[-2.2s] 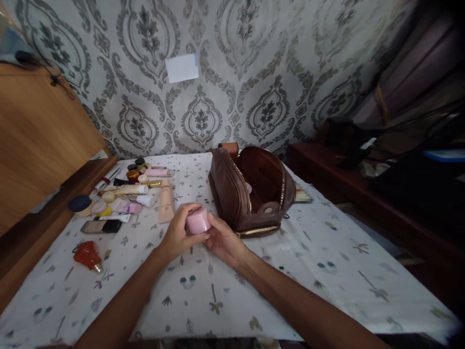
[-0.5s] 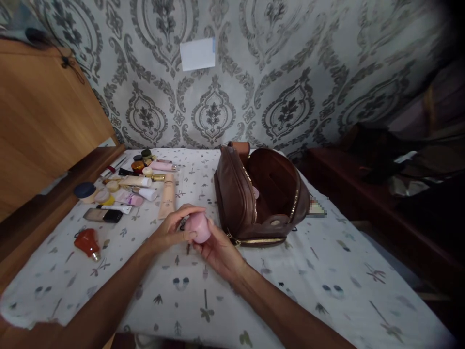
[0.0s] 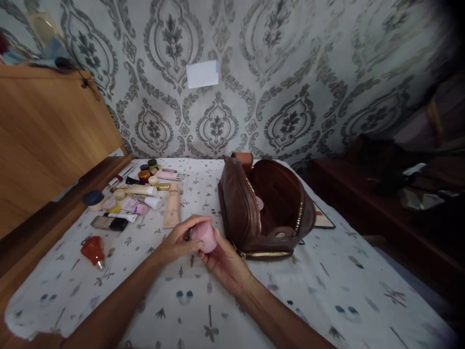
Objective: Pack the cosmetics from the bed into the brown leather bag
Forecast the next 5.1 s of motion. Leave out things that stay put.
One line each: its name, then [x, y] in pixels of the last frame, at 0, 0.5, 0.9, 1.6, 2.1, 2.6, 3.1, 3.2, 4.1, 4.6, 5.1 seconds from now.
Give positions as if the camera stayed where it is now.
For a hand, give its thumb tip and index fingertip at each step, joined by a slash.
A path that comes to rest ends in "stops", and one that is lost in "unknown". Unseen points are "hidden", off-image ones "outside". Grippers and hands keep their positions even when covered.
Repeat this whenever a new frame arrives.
round pink jar: [203, 237] [206, 235] [205, 237] [203, 234] [207, 240] [276, 221] [311, 201] [303, 201] [258, 201] [262, 206] [269, 213]
large peach cosmetic tube: [171, 207] [175, 197] [171, 199] [165, 208] stops
left hand: [203, 244]/[211, 220] [174, 216]/[180, 203] [173, 214]/[175, 203] [207, 240]/[207, 216] [205, 246]/[206, 220] [239, 264]/[253, 255] [271, 263]/[304, 250] [270, 264]/[303, 252] [258, 271]/[291, 259] stops
right hand: [214, 228]/[202, 229] [214, 228]/[202, 228] [214, 229]/[203, 229] [211, 233]/[204, 227] [205, 251]/[207, 228] [282, 247]/[271, 210] [345, 201]/[313, 189] [330, 200]/[305, 189] [270, 228]/[263, 218] unknown

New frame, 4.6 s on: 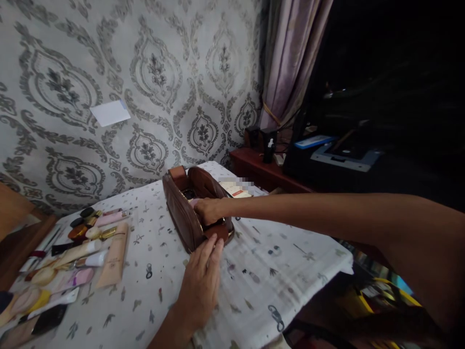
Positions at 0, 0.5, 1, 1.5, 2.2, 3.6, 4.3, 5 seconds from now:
round pink jar: [197, 209] [202, 213] [206, 217] stops
orange perfume bottle: outside outside outside outside outside [127, 260] [127, 261] [126, 264]
left hand: [212, 265]/[222, 240] [211, 264]/[222, 240] [208, 265]/[216, 244] [144, 256]/[153, 243] [40, 311]/[44, 299] [112, 266]/[121, 253] [130, 268]/[123, 254] [123, 272]/[122, 255]

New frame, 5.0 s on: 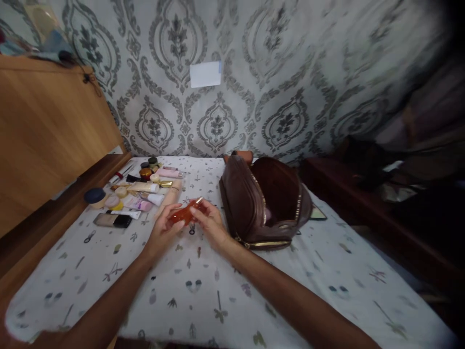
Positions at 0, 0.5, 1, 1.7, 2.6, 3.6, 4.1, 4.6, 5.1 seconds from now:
orange perfume bottle: [184, 214] [211, 202] [298, 184] hidden hidden hidden hidden hidden hidden
left hand: [185, 220]/[181, 206] [196, 229]/[199, 221] [274, 234]/[279, 219] [265, 241]/[285, 234] [261, 245]/[285, 235] [254, 244]/[284, 235] [256, 240]/[283, 233] [260, 240]/[282, 232] [261, 241]/[281, 232]
right hand: [189, 209]/[190, 204] [217, 198]/[223, 195] [295, 179]/[305, 177] [279, 211]/[278, 207] unknown

